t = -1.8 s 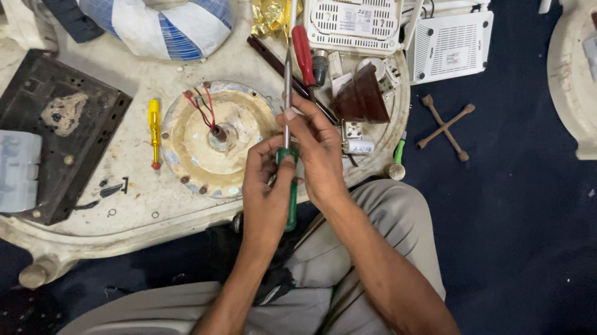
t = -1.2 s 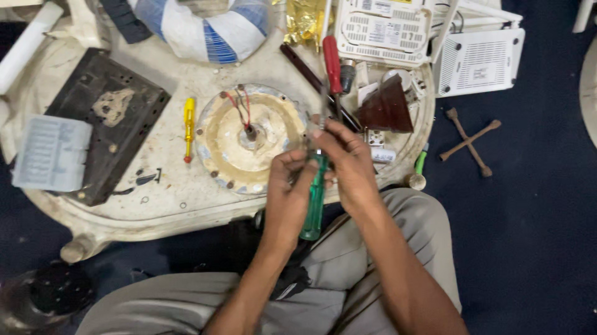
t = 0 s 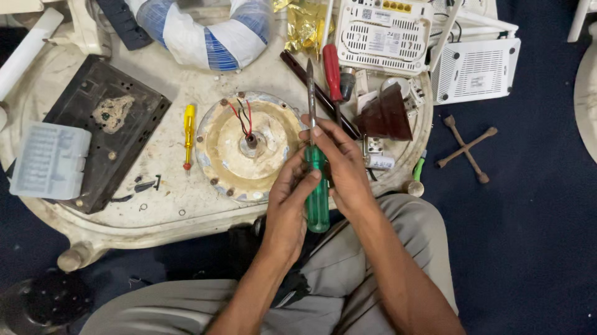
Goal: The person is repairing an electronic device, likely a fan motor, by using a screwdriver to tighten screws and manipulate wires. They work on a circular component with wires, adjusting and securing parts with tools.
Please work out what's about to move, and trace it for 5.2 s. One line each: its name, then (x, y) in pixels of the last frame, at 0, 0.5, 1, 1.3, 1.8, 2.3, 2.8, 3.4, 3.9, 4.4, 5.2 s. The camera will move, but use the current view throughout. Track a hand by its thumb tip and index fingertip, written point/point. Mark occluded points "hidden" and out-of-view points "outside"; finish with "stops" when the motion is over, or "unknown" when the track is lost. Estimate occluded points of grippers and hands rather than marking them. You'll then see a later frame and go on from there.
green-handled screwdriver: (314, 160) (319, 166) (308, 174) (249, 151) (250, 126) (256, 102) (226, 107) (189, 114) (206, 127) (225, 120) (231, 130)
left hand: (315, 175)/(312, 149) (325, 186)/(324, 158) (308, 193)/(318, 165) (203, 174)/(246, 137) (276, 169)/(267, 138) (257, 175)/(241, 131) (242, 165)/(219, 125) (237, 166)/(227, 137) (234, 165)/(221, 137) (245, 170)/(231, 139) (251, 177)/(240, 147)
right hand: (317, 131)/(305, 121) (330, 127)/(327, 107) (313, 132)/(312, 106) (286, 150)/(281, 127) (272, 176)/(270, 156) (259, 186)/(256, 169) (263, 191)/(251, 171) (264, 181)/(258, 162) (290, 151)/(285, 139) (263, 189)/(260, 172) (261, 197)/(261, 183)

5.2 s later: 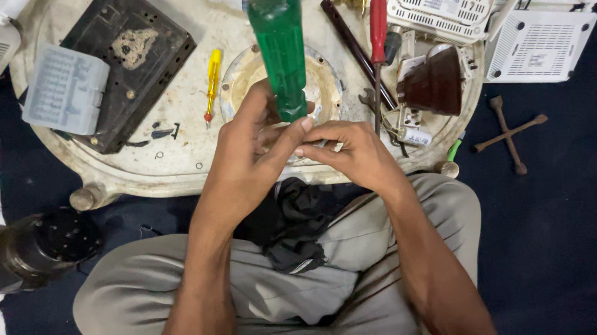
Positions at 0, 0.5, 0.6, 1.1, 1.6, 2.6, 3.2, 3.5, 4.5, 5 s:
green-handled screwdriver: (285, 70) (286, 78) (288, 83) (291, 90) (324, 109) (335, 156) (350, 140) (333, 123) (331, 181) (332, 202)
left hand: (305, 123)/(297, 88) (301, 127)/(293, 112) (302, 131)/(292, 116) (298, 137)/(296, 115) (317, 160)/(317, 117) (334, 182)/(321, 126) (329, 181)/(332, 125) (317, 163)/(316, 103) (396, 179)/(392, 179) (375, 166)/(384, 165)
right hand: (303, 152)/(303, 138) (303, 153)/(305, 140) (301, 154)/(305, 141) (303, 157)/(303, 142) (312, 164)/(308, 146) (323, 170)/(316, 151) (335, 157)/(331, 131) (325, 146)/(324, 116) (286, 133)/(289, 87) (273, 135)/(277, 92)

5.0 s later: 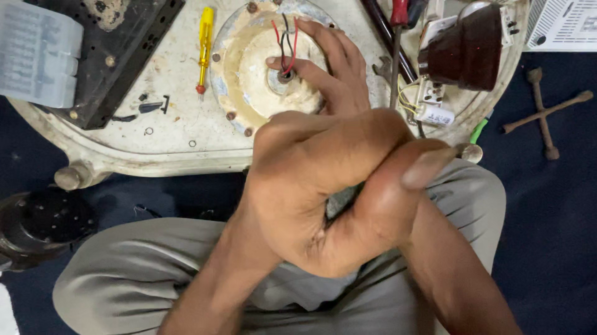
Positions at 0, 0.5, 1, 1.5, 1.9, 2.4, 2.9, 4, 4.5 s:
green-handled screwdriver: (341, 199) (338, 253) (285, 216) (238, 207) (335, 243) (253, 225) (357, 199) hidden hidden
round fan motor with wires: (280, 73) (286, 76) (296, 70) (287, 71) (286, 74) (294, 72) (269, 56) (256, 43) (261, 64)
left hand: (405, 155)/(417, 153) (369, 181)/(376, 189) (358, 193)/(354, 203) (274, 148)/(299, 179) (322, 244)/(342, 208) (244, 250)/(267, 205) (371, 224)/(400, 193) (322, 175)/(324, 160) (308, 188)/(303, 192)
right hand: (276, 102)/(282, 50) (272, 118)/(281, 61) (268, 110)/(293, 57) (272, 91)/(286, 62) (276, 74)/(283, 54) (279, 74)/(287, 57) (283, 67)/(289, 50) (273, 54)/(281, 34) (272, 56)/(275, 37)

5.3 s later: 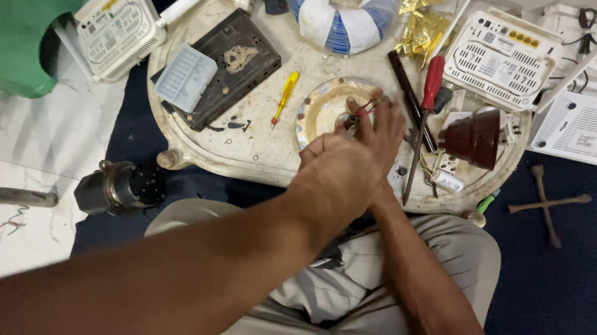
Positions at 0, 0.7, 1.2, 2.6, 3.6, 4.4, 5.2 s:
left hand: (326, 183)/(340, 155) (312, 192)/(311, 187) (312, 164)/(311, 164) (313, 165)/(312, 162) (299, 172)/(298, 173) (282, 206)/(282, 198) (277, 188)/(269, 191)
right hand: (339, 123)/(352, 99) (340, 128)/(350, 105) (339, 129)/(351, 104) (338, 132)/(350, 107) (339, 134)/(349, 109) (337, 133)/(346, 105) (334, 134)/(345, 107)

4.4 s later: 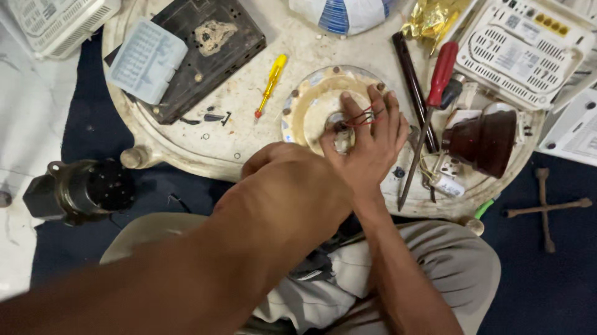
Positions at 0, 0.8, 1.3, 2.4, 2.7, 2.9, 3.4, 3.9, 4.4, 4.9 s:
green-handled screwdriver: hidden (290, 164) (300, 164) hidden hidden (303, 170) (304, 182) (306, 194) (307, 206) (247, 178)
round fan motor with wires: (336, 121) (336, 122) (340, 122) (338, 119) (345, 112) (341, 115) (337, 112) (339, 117) (343, 118) (346, 120)
left hand: (266, 225)/(266, 214) (259, 207)/(249, 211) (282, 210)/(280, 220) (351, 244)/(383, 200) (359, 219)/(376, 193) (370, 152)/(364, 164) (306, 126)/(310, 123) (311, 190)/(312, 199) (274, 179)/(304, 163) (290, 154)/(292, 192)
right hand: (332, 128)/(344, 97) (328, 129)/(342, 98) (329, 129)/(343, 97) (324, 127)/(366, 96) (325, 132)/(350, 97) (328, 134)/(344, 96) (329, 123)/(340, 94) (323, 129)/(340, 97) (323, 125)/(341, 94) (341, 127)/(345, 105)

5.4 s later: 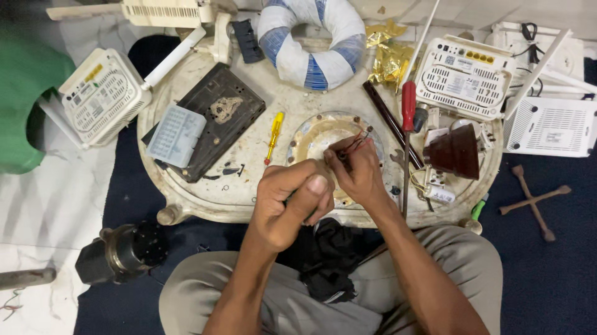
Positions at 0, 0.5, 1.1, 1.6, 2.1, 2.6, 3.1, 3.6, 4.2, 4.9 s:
green-handled screwdriver: (294, 199) (323, 196) (327, 202) (268, 187) (278, 170) (258, 177) (269, 175) (279, 178) (336, 188) (320, 183)
round fan motor with wires: (336, 156) (334, 155) (336, 153) (335, 152) (334, 148) (330, 150) stops
left hand: (320, 176)/(319, 207) (311, 169)/(330, 183) (308, 194)/(329, 183) (221, 167)/(232, 173) (295, 164)/(272, 141) (255, 155)/(233, 151) (275, 153)/(248, 146) (308, 163)/(277, 154) (354, 191)/(330, 157) (334, 199)/(314, 157)
right hand: (328, 154)/(331, 154) (327, 155)/(329, 154) (325, 152)/(327, 152) (330, 148)/(334, 149) (337, 148)/(334, 136) (333, 150)/(329, 133) (346, 158)/(362, 153) (322, 204)/(319, 187) (338, 209)/(346, 168) (333, 208)/(327, 190)

